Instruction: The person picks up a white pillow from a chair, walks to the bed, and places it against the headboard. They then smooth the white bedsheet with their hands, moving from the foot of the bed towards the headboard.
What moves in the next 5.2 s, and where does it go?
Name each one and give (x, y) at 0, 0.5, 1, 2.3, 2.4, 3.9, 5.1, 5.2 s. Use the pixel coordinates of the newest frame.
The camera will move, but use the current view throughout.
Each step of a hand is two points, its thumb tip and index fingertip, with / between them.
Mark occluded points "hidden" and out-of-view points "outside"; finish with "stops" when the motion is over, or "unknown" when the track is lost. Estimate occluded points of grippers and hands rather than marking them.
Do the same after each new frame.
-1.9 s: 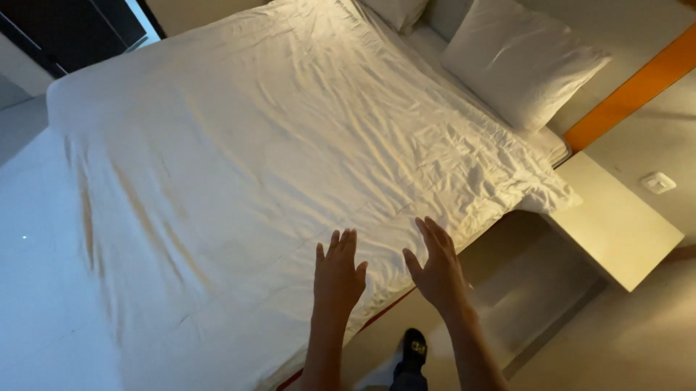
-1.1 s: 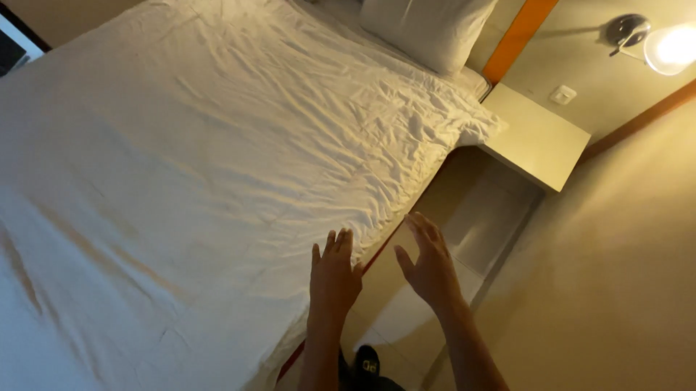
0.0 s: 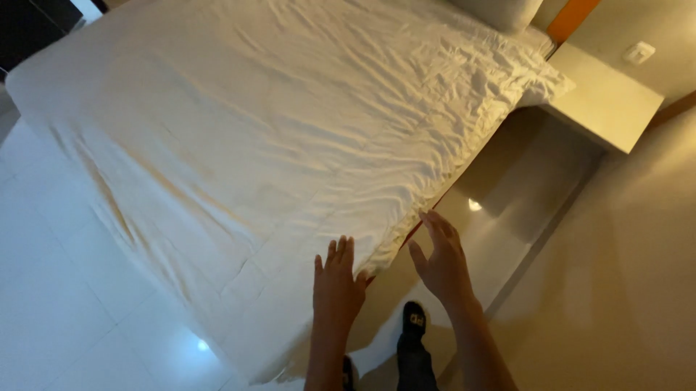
white quilted bedsheet: (277, 114) (277, 114) (277, 114) (296, 212) (294, 211) (278, 202) stops
left hand: (364, 274)/(348, 240) (345, 299)/(328, 268) (350, 291)/(334, 270) (354, 304)/(335, 286) (354, 305)/(335, 287) (353, 288)/(340, 268) (366, 280)/(362, 263) (368, 278)/(362, 259)
right hand: (412, 245)/(422, 213) (392, 260)/(402, 232) (387, 246)/(394, 225) (365, 273)/(370, 259) (365, 276)/(370, 261) (363, 270)/(361, 258) (377, 263)/(379, 250) (384, 256)/(388, 243)

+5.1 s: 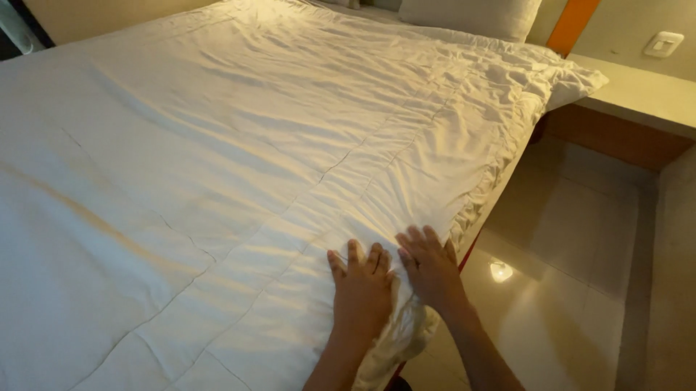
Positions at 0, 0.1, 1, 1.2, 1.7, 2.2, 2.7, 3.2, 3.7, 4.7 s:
white quilted bedsheet: (245, 147) (247, 148) (245, 149) (244, 149) (239, 154) (241, 152) (234, 154) (231, 153) (230, 151) (234, 142)
left hand: (393, 274)/(383, 250) (397, 270)/(382, 243) (407, 264)/(404, 243) (407, 267)/(403, 248) (416, 274)/(399, 242) (408, 272)/(401, 249) (429, 280)/(406, 243) (416, 273)/(412, 252) (420, 271)/(411, 246) (386, 247)/(373, 229)
right hand: (404, 252)/(404, 237) (413, 242)/(415, 226) (420, 237)/(418, 222) (420, 242)/(418, 227) (418, 247)/(422, 224) (425, 243)/(420, 232) (438, 229)/(441, 212) (433, 226)/(432, 215) (431, 223)/(434, 210) (400, 214)/(398, 207)

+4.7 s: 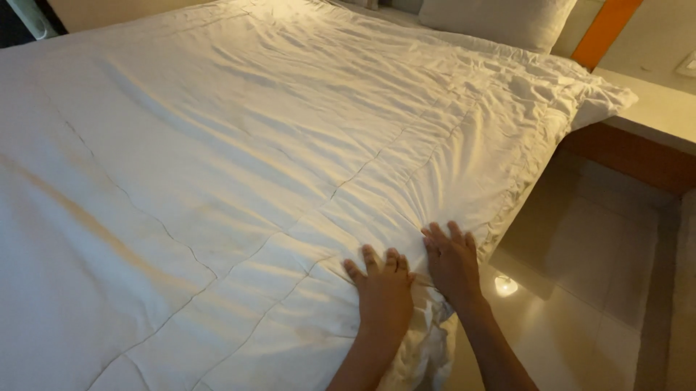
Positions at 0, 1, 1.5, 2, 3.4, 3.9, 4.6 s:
white quilted bedsheet: (261, 152) (259, 158) (274, 164) (259, 185) (248, 198) (244, 196) (254, 193)
left hand: (413, 274)/(399, 253) (410, 278)/(399, 251) (366, 308)/(351, 274) (378, 375)/(367, 334) outside/(291, 354) outside/(309, 358) (345, 381)/(319, 330)
right hand: (427, 239)/(426, 230) (420, 263)/(424, 247) (377, 296)/(385, 267) (387, 306)/(384, 282) (344, 376)/(357, 323) (355, 358)/(347, 327) (365, 344)/(361, 312)

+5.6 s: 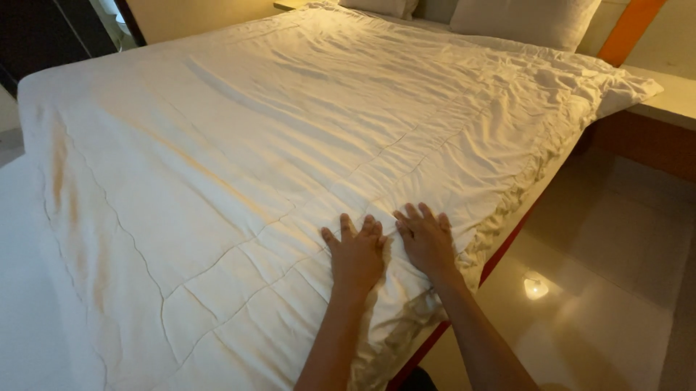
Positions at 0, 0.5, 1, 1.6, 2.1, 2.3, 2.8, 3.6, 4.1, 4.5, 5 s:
white quilted bedsheet: (299, 147) (294, 147) (276, 137) (278, 121) (277, 117) (286, 110) (300, 104) (299, 97) (297, 91) (299, 93) (305, 92)
left hand: (384, 239)/(377, 223) (383, 242)/(373, 222) (401, 238)/(402, 218) (388, 238)/(388, 216) (386, 241)/(389, 219) (388, 239)/(390, 218) (407, 205)/(401, 176) (405, 199)/(402, 183) (412, 203)/(408, 180) (420, 209)/(419, 189) (420, 213)/(424, 193)
right hand: (399, 225)/(397, 212) (405, 225)/(411, 208) (419, 219)/(422, 206) (405, 224)/(408, 211) (399, 225)/(402, 212) (400, 225)/(404, 213) (413, 196)/(417, 183) (421, 199)/(420, 183) (424, 191)/(431, 182) (434, 193)/(439, 182) (439, 197)/(441, 188)

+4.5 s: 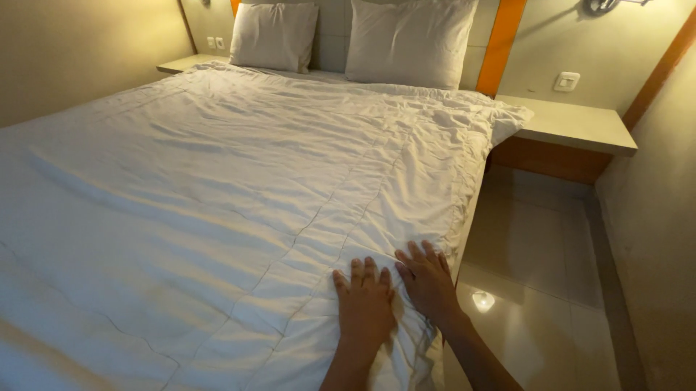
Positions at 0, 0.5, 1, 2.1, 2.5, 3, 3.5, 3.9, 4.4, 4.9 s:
left hand: (393, 292)/(384, 267) (394, 296)/(389, 270) (399, 297)/(389, 274) (401, 297)/(394, 277) (401, 292)/(384, 264) (394, 291)/(382, 268) (389, 291)/(380, 272) (405, 294)/(386, 264) (405, 294)/(391, 269) (404, 295)/(392, 277)
right hand: (400, 267)/(399, 252) (406, 270)/(403, 256) (410, 276)/(408, 257) (417, 271)/(414, 257) (419, 264)/(425, 249) (421, 260)/(419, 248) (420, 264)/(418, 255) (414, 274)/(411, 257) (412, 276)/(405, 262) (410, 280)/(405, 269)

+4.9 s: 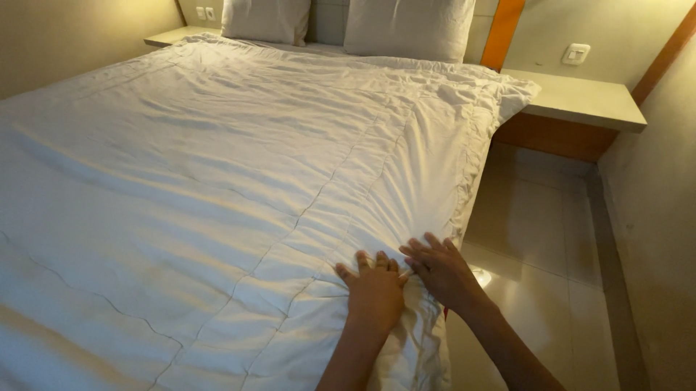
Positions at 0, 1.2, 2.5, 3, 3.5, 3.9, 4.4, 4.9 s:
white quilted bedsheet: (210, 177) (211, 170) (214, 192) (214, 191) (197, 177) (211, 178) stops
left hand: (404, 277)/(392, 257) (405, 273)/(397, 250) (404, 278)/(376, 237) (384, 265)/(371, 244) (387, 266)/(365, 237) (381, 266)/(369, 238) (386, 276)/(367, 241) (386, 280)/(366, 244)
right hand: (410, 261)/(404, 250) (421, 250)/(416, 242) (406, 268)/(406, 245) (399, 265)/(394, 256) (393, 268)/(394, 247) (395, 267)/(391, 247) (398, 268)/(393, 250) (396, 273)/(391, 253)

